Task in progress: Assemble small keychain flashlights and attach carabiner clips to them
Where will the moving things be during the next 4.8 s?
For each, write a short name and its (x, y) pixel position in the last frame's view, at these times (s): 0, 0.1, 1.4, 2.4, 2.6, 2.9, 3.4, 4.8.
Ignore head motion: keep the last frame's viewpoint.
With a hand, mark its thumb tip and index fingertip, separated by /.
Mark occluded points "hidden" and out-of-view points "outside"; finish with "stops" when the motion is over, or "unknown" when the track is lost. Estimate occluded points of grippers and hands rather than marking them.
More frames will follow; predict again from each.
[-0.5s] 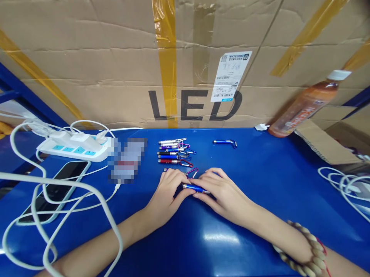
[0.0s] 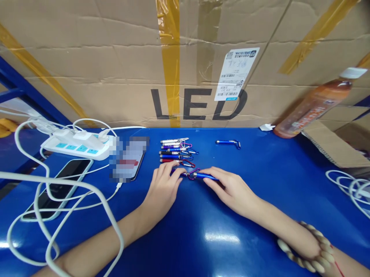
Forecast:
blue keychain flashlight: (204, 176) (209, 177) (201, 191) (202, 189) (202, 190) (200, 189) (202, 193) (201, 199)
purple keychain flashlight with carabiner: (183, 175) (181, 173) (168, 168) stops
right hand: (203, 180)/(195, 175) (202, 180)/(197, 175) (195, 195)/(194, 190) (194, 195)/(193, 190) (194, 196)/(193, 190) (195, 194)/(189, 188) (194, 198)/(200, 196) (192, 205)/(202, 201)

